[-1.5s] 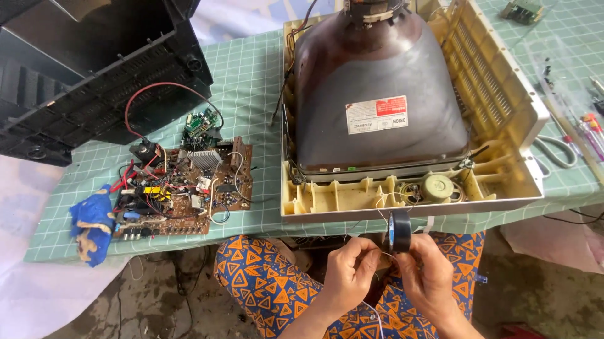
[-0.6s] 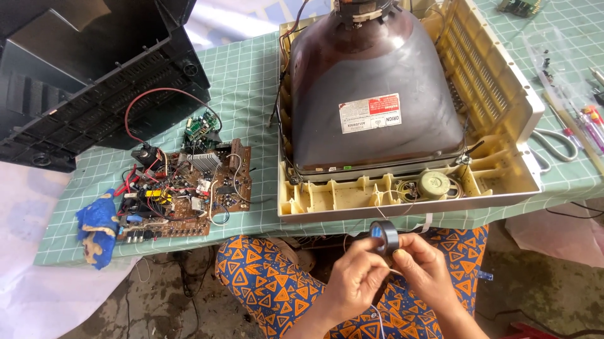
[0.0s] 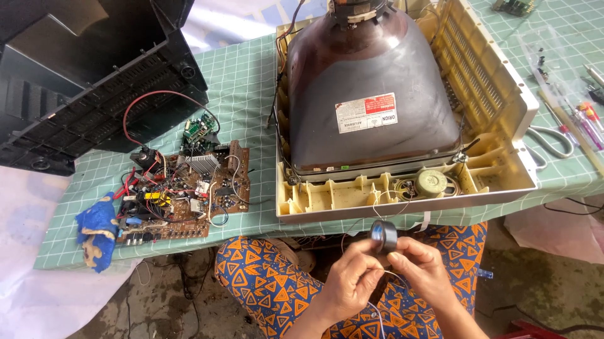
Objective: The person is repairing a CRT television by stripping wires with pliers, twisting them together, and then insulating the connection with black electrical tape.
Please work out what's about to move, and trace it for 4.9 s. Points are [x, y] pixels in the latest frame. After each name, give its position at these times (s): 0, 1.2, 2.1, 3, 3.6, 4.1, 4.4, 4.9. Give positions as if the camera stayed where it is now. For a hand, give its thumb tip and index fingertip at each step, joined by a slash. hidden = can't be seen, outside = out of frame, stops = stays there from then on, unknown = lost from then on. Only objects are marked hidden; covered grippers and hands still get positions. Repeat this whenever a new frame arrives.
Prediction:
black electrical tape roll: [383, 235] [382, 247] [377, 245] [384, 248] [473, 282] hidden hidden hidden
right hand: [389, 258]/[383, 252] [385, 269]/[383, 261] [390, 265]/[392, 266] [391, 274]/[390, 267] [488, 270]/[483, 271] [390, 281]/[411, 289] [392, 279]/[413, 288] [394, 276]/[413, 284]

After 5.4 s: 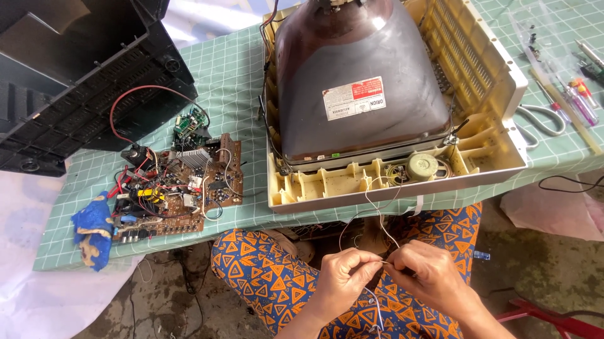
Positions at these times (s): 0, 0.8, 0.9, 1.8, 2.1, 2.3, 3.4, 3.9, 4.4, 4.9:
black electrical tape roll: hidden hidden hidden hidden [378, 260] [380, 258] [382, 257] [381, 287] [393, 299] [394, 299]
thin white speaker wire: [384, 262] [381, 261] [381, 261] [376, 248] [377, 243] [379, 242] [380, 241] [390, 252] [395, 260] [396, 267]
left hand: [380, 265]/[380, 260] [378, 259]/[378, 262] [378, 258]/[376, 263] [369, 250]/[371, 256] [365, 250]/[367, 253] [365, 249]/[367, 250] [364, 245]/[368, 247] [371, 255]/[376, 254] [378, 262]/[382, 261] [387, 266]/[388, 270]
right hand: [385, 265]/[401, 272] [383, 262]/[398, 271] [383, 261]/[399, 272] [383, 262]/[384, 260] [382, 257]/[384, 252] [386, 252]/[388, 248] [387, 263]/[386, 258] [390, 275]/[385, 277] [397, 285]/[392, 286] [405, 282]/[401, 279]

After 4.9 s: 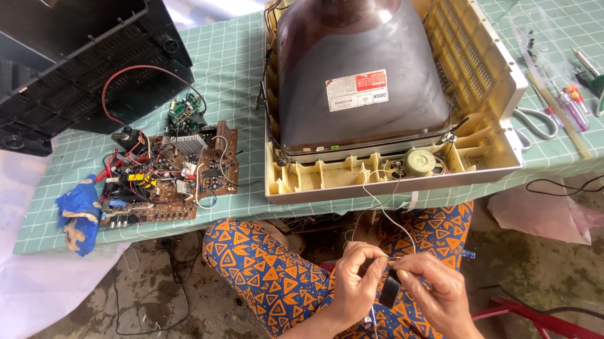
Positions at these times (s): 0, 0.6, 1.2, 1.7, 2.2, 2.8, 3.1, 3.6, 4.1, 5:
black electrical tape roll: [390, 290] [396, 278] [396, 282] [388, 283] [391, 276] [388, 267] [386, 267] [385, 266] [386, 260] [393, 265]
thin white speaker wire: [393, 259] [393, 258] [391, 261] [390, 259] [390, 259] [393, 259] [392, 261] [392, 256] [395, 251] [394, 240]
right hand: [401, 273]/[397, 271] [401, 275]/[399, 273] [397, 272]/[396, 270] [395, 270]/[394, 268] [394, 267]/[394, 267] [397, 263]/[399, 267] [395, 265]/[396, 269] [394, 265]/[394, 255] [399, 266]/[399, 261] [399, 258]/[399, 254]

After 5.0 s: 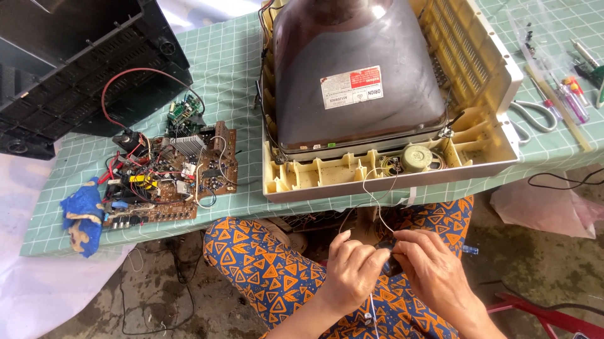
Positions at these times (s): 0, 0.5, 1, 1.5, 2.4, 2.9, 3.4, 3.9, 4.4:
black electrical tape roll: [390, 260] [390, 254] [389, 254] [389, 241] [390, 227] [395, 226] [395, 228] stops
thin white speaker wire: [391, 235] [391, 233] [393, 246] [383, 222] [379, 210] [384, 245] [381, 243] [377, 245] [378, 250]
left hand: [381, 250]/[385, 252] [381, 251]/[377, 254] [381, 255]/[377, 255] [388, 258]/[387, 262] [386, 253]/[381, 251] [389, 252]/[379, 244] [390, 258]/[388, 255] [383, 251]/[383, 253] [381, 257]/[379, 260]
right hand: [396, 253]/[396, 249] [396, 261]/[395, 241] [409, 251]/[398, 237] [399, 245]/[393, 230] [402, 238]/[405, 232] [405, 241]/[410, 234] [402, 248]/[411, 239] [395, 249]/[404, 241] [400, 245]/[413, 237]

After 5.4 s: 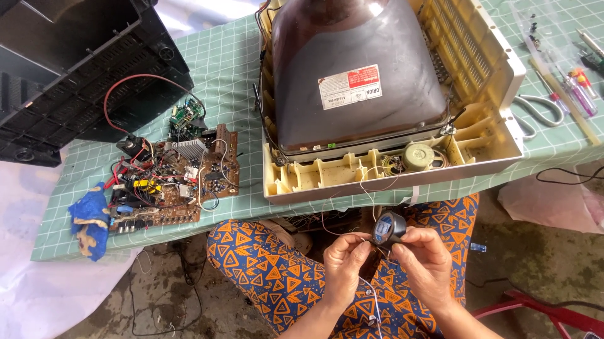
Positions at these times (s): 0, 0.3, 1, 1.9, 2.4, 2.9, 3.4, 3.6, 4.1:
black electrical tape roll: [389, 230] [389, 228] [375, 276] [365, 266] [370, 272] [374, 267] stops
left hand: [369, 245]/[371, 237] [371, 245]/[370, 245] [366, 249]/[362, 245] [362, 246]/[362, 247] [376, 254]/[375, 257] [375, 252]/[379, 251] [389, 271]/[380, 235] [385, 271]/[378, 233] [381, 273]/[383, 239]
right hand: [396, 249]/[404, 241] [395, 251]/[403, 244] [369, 314]/[379, 306] [381, 264]/[380, 253] [386, 256]/[387, 255] [383, 256]/[383, 252] [388, 252]/[386, 253] [384, 257]/[379, 249] [384, 256]/[383, 263]

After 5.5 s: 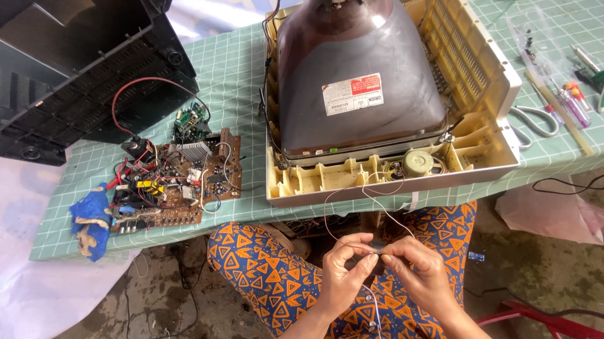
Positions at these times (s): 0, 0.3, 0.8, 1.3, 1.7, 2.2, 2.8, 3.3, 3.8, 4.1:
black electrical tape roll: [374, 254] [369, 257] [382, 265] [387, 252] [391, 245] [395, 238] [387, 236] [382, 237] [386, 225] [374, 242]
thin white speaker wire: [379, 252] [377, 249] [379, 257] [390, 254] [396, 241] [409, 236] [401, 236] [396, 238] [399, 225] [383, 228]
grey-handled scissors: [529, 123] [529, 123] [529, 123] [529, 123] [529, 123] [529, 123] [520, 119] [518, 120] [577, 134] [492, 207]
left hand: [376, 256]/[376, 254] [372, 256]/[370, 256] [377, 260]/[370, 255] [387, 254]/[382, 254] [390, 241]/[386, 242] [385, 234]/[383, 239] [378, 234]/[375, 239] [375, 237]/[373, 241] [373, 227]/[374, 233] [364, 227]/[366, 231]
right hand: [383, 258]/[382, 256] [386, 253]/[384, 248] [381, 261]/[381, 252] [393, 256]/[393, 251] [406, 239]/[402, 232] [533, 135]/[545, 121] [523, 135]/[520, 110] [505, 138]/[532, 118] [561, 146]/[590, 116] [477, 233]/[489, 192]

